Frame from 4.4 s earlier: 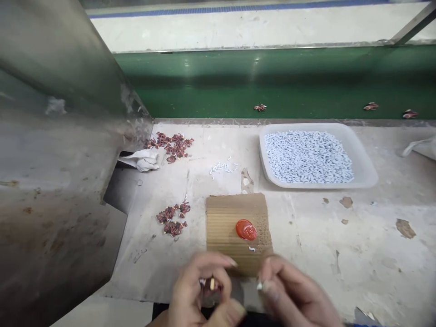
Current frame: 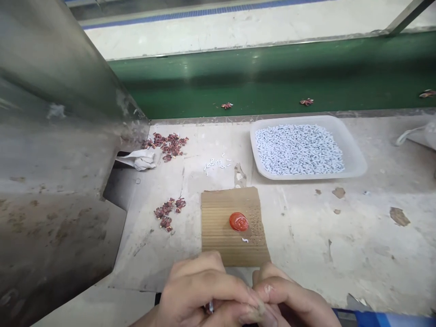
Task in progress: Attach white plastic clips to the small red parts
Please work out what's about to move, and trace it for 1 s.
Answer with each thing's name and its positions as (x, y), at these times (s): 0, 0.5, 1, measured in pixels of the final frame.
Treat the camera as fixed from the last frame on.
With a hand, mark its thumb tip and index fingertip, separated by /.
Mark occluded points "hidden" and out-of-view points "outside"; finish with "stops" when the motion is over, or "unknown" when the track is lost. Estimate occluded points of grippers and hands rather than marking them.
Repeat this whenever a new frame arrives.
white plastic clip: hidden (261, 250) (238, 224)
left hand: (250, 314)/(265, 306) (188, 252)/(203, 246) (175, 259)/(181, 244)

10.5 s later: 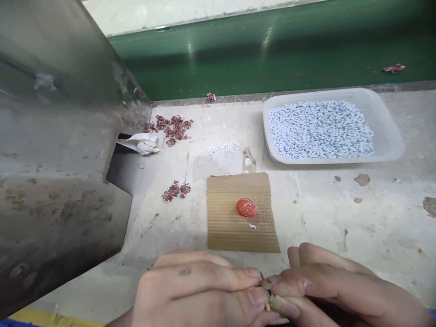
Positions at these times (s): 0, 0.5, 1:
small red part: hidden (263, 306) (257, 297)

